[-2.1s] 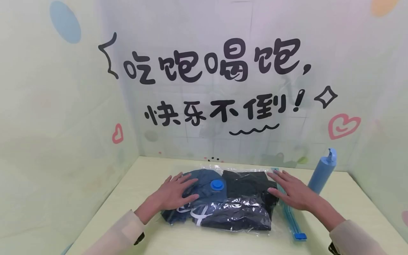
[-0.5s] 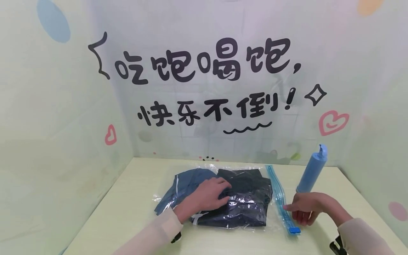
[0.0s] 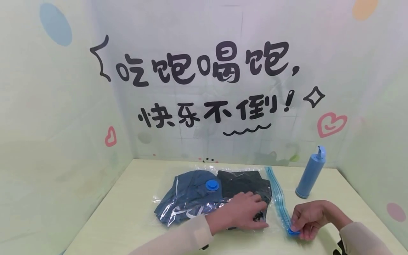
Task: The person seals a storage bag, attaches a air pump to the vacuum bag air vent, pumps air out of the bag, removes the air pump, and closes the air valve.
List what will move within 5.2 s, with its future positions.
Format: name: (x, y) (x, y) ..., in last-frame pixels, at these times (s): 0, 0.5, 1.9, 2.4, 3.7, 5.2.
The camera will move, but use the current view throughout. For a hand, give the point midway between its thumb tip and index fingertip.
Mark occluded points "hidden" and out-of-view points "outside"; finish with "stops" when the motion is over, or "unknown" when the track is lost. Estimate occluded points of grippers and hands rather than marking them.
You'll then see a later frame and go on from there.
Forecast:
small blue zipper slider clip: (294, 232) (293, 231) (287, 215) (280, 202) (272, 176) (273, 170)
left hand: (258, 218) (274, 232) (276, 232) (276, 233) (276, 240) (280, 249)
right hand: (289, 232) (289, 229) (281, 213) (276, 203) (269, 176) (270, 173)

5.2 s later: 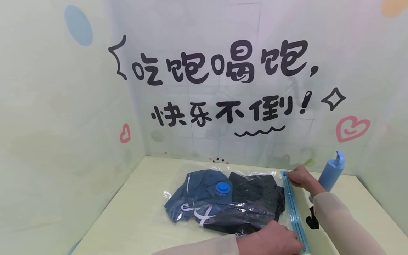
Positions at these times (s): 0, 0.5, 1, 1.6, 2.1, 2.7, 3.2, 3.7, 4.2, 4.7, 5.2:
left hand: outside (266, 223) (221, 190) unknown

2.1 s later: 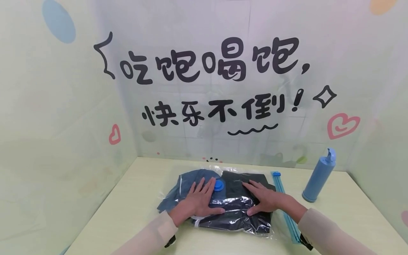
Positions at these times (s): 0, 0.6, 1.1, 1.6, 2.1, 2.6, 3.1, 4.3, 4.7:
right hand: (240, 197) (222, 185) (211, 187) stops

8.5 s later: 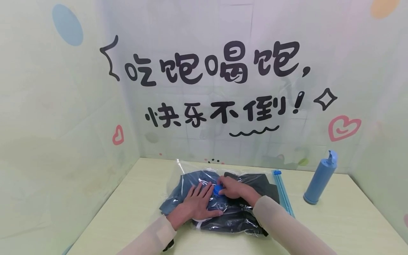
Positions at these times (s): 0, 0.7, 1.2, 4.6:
round blue valve cap: (217, 189) (218, 188) (218, 189) (286, 188)
right hand: (213, 189) (211, 190) (213, 189) (277, 183)

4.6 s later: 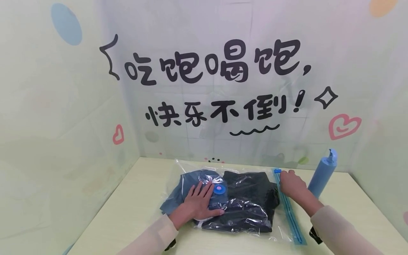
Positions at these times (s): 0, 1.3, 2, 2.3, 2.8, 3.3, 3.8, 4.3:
blue hand air pump: (322, 176) (322, 176) (319, 177) (312, 174) (291, 156) (257, 152) (227, 159) (222, 165)
right hand: (277, 182) (324, 182) (316, 165) (309, 162) (290, 146) (254, 143) (222, 148) (216, 153)

